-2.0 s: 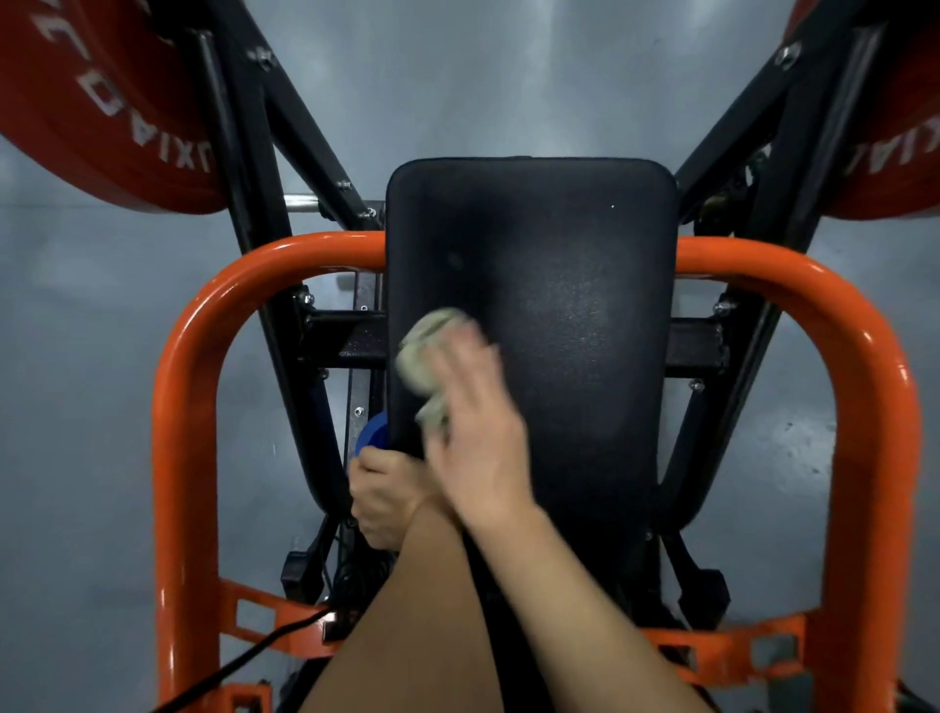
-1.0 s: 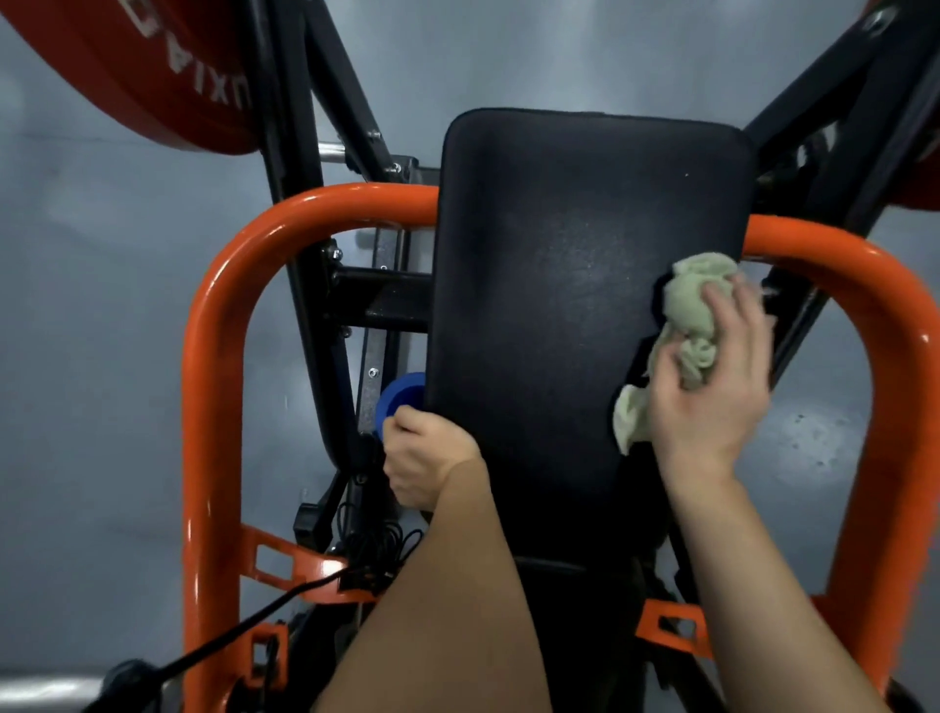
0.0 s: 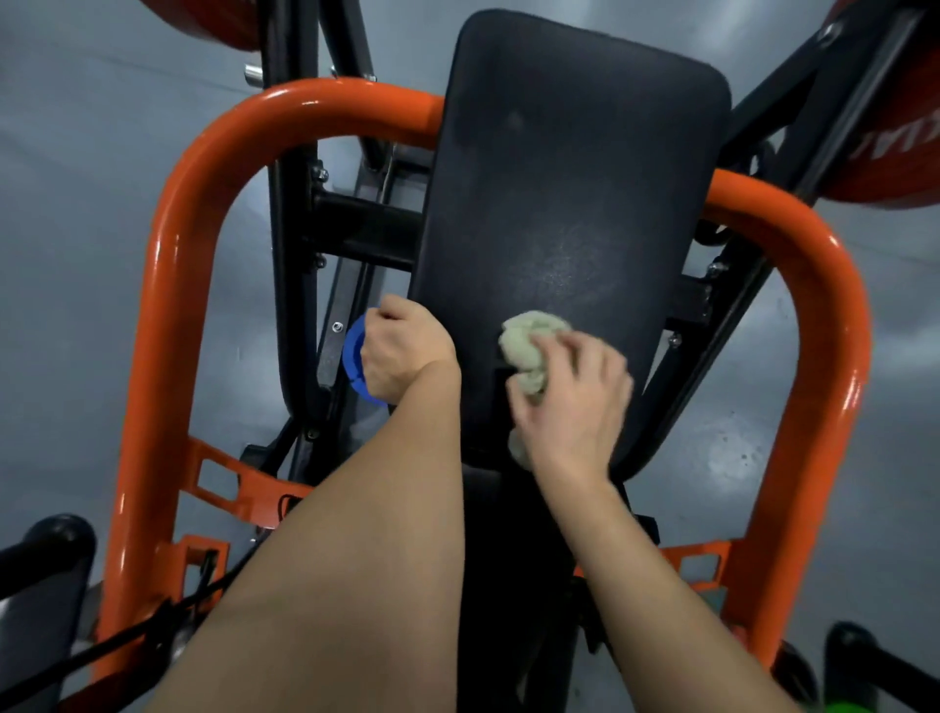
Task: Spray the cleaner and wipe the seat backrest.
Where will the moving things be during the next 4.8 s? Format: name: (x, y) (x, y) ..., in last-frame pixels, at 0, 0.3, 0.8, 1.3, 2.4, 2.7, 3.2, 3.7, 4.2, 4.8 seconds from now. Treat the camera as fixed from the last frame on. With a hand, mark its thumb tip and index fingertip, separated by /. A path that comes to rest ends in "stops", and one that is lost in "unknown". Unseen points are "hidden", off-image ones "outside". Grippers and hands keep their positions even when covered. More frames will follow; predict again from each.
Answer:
pale green cloth: (529, 350) (614, 299) (502, 354) (419, 406) (595, 271) (629, 154) (542, 237) (494, 180) (453, 187) (484, 165)
left hand: (373, 311)/(402, 321) (381, 307)/(404, 319) (376, 386)/(378, 393) (487, 295)/(419, 314) (516, 323)/(443, 302) (515, 322)/(441, 305) (515, 324)/(442, 308) (509, 323)/(439, 307) (512, 323)/(441, 293) (513, 325)/(435, 301)
right hand: (530, 382)/(549, 343) (587, 346)/(613, 299) (513, 406)/(510, 352) (441, 447)/(436, 401) (585, 313)/(609, 260) (621, 195)/(644, 125) (566, 287)/(543, 224) (538, 238)/(487, 191) (506, 224)/(448, 198) (521, 219)/(483, 166)

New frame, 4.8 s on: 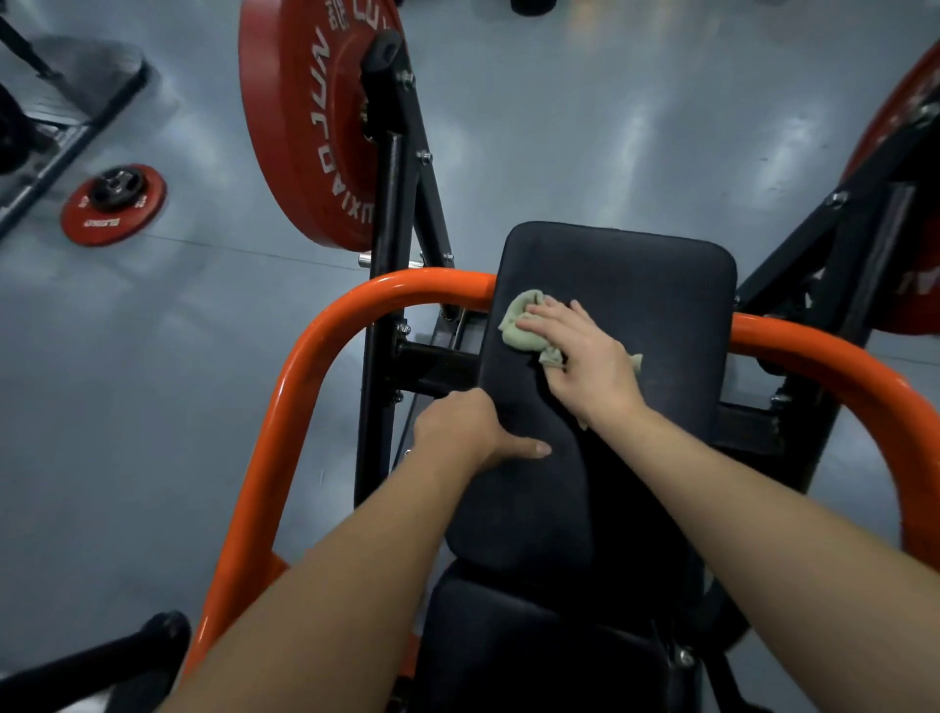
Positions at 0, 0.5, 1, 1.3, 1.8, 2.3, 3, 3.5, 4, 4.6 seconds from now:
pale green cloth: (526, 323) (466, 502) (651, 281) (673, 284) (647, 299) (640, 239) (549, 236) (604, 229) (515, 212) (570, 223)
left hand: (553, 454)/(486, 432) (452, 458)/(472, 437) (469, 328)/(483, 356) (491, 239)/(484, 261) (493, 238)/(490, 260) (492, 242)/(494, 263) (500, 233)/(495, 268) stops
right hand: (559, 363)/(525, 324) (502, 539)/(463, 506) (670, 323)/(664, 269) (663, 316)/(688, 271) (645, 327)/(650, 292) (632, 224)/(629, 220) (509, 212)/(514, 212) (581, 204)/(581, 216) (513, 173)/(500, 165) (567, 180)/(592, 158)

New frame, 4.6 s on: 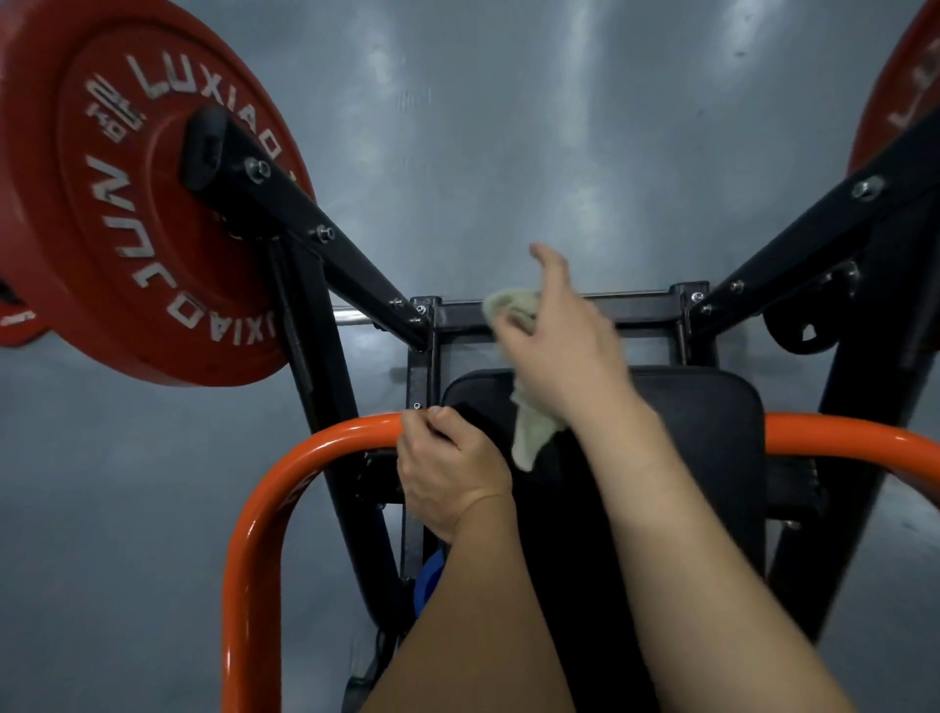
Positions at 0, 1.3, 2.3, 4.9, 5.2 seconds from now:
pale green cloth: (521, 360) (735, 381) (768, 601) outside outside
right hand: (503, 308)/(532, 255) (772, 342)/(778, 316) (788, 559)/(773, 535) (786, 651)/(764, 658) (786, 695)/(755, 705)

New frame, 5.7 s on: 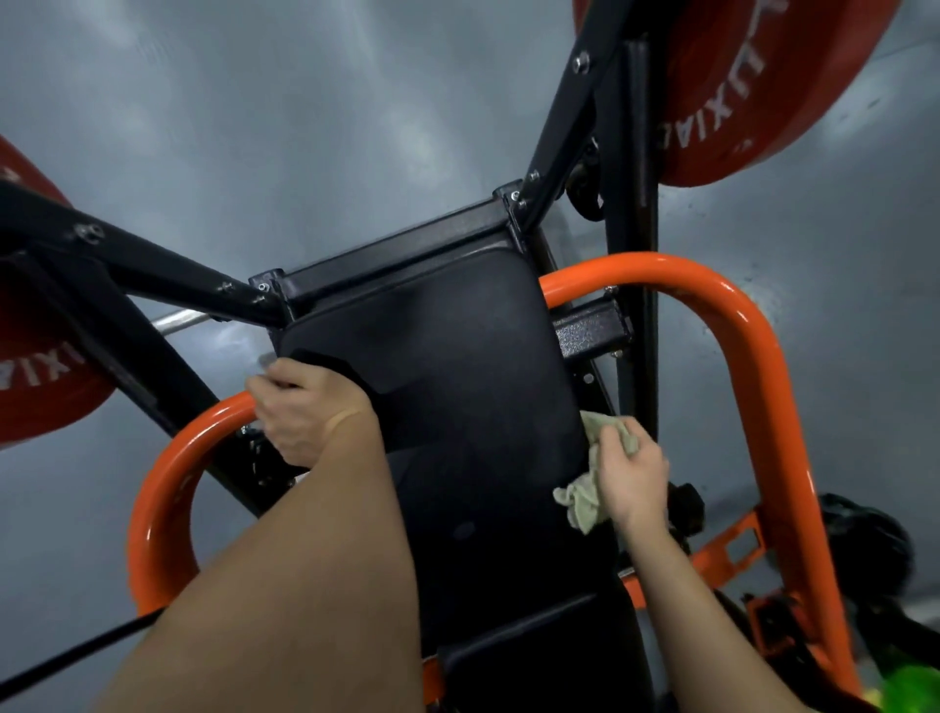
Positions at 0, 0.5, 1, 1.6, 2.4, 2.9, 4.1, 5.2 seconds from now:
pale green cloth: (590, 473) (406, 294) (349, 343) (358, 339) (342, 295) (329, 289) (320, 486) (299, 453)
left hand: (262, 370)/(270, 379) (263, 372)/(282, 386) (265, 368)/(282, 378) (266, 366)/(276, 369) (340, 267)/(317, 279) (297, 239)/(307, 254) (306, 465)/(314, 469) (283, 440)/(282, 423)
right hand: (608, 431)/(594, 438) (380, 264)/(385, 249) (332, 296)/(352, 267) (341, 292)/(367, 274) (338, 292)/(372, 260) (350, 284)/(398, 292) (349, 290)/(386, 286) (353, 290)/(389, 283)

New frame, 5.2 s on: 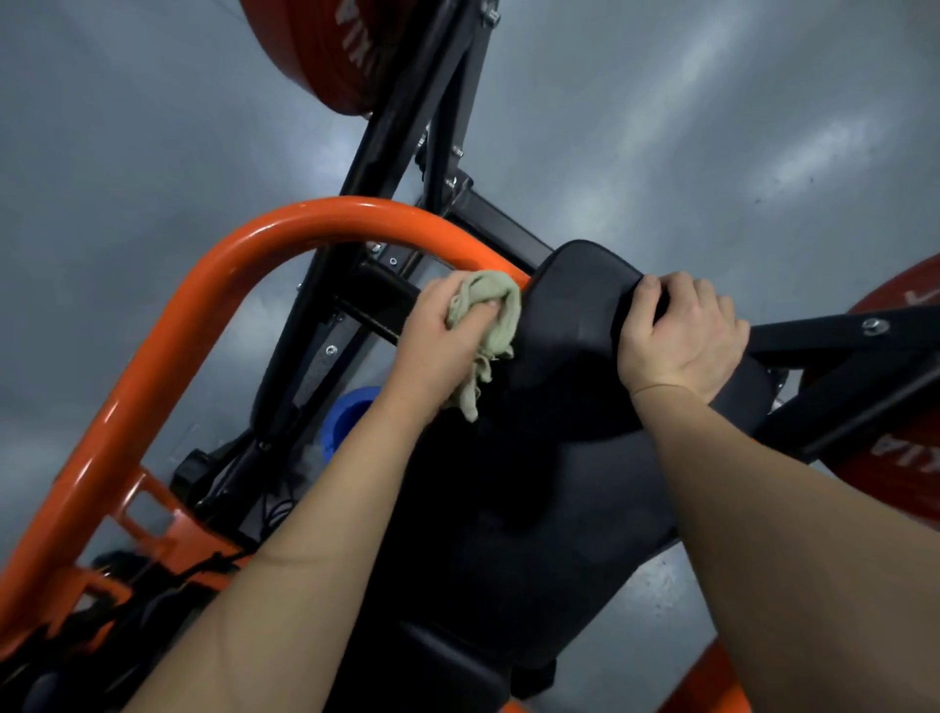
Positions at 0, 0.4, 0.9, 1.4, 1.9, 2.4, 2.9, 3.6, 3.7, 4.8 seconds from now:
pale green cloth: (486, 326) (396, 451) (504, 311) (402, 437) (398, 464) (442, 393) (415, 437) (603, 258) (609, 252) (436, 458)
left hand: (495, 306)/(501, 294) (403, 422)/(406, 441) (502, 292)/(500, 302) (392, 413)/(399, 434) (384, 435)/(393, 459) (444, 352)/(446, 387) (429, 380)/(421, 416) (614, 249)/(584, 229) (614, 245)/(582, 234) (425, 477)/(405, 453)
right hand: (656, 277)/(660, 300) (656, 278)/(663, 301) (658, 275)/(665, 295) (655, 276)/(660, 296) (658, 277)/(663, 297) (658, 278)/(662, 296) (653, 282)/(656, 302) (650, 282)/(656, 309) (648, 284)/(654, 311) (562, 467)/(614, 428)

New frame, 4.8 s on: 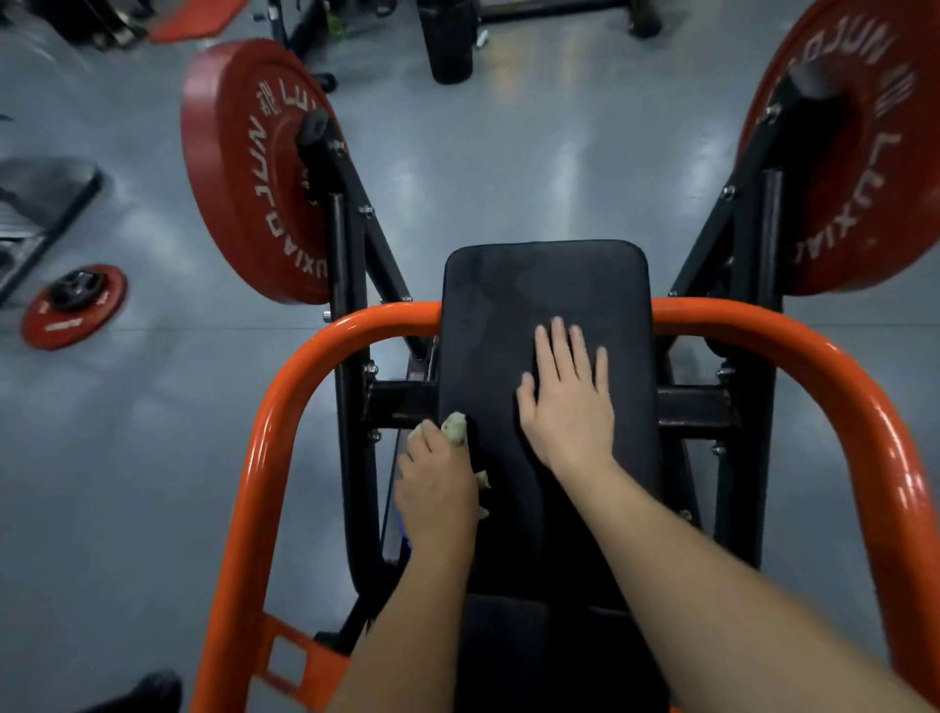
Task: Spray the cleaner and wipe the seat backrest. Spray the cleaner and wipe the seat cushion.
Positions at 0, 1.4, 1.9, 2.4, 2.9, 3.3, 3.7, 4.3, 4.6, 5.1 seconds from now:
pale green cloth: (457, 441) outside outside outside outside outside outside outside outside outside
left hand: (457, 460)/(432, 450) outside outside outside outside outside outside outside outside outside
right hand: (531, 377)/(546, 331) outside outside outside outside outside outside outside outside outside

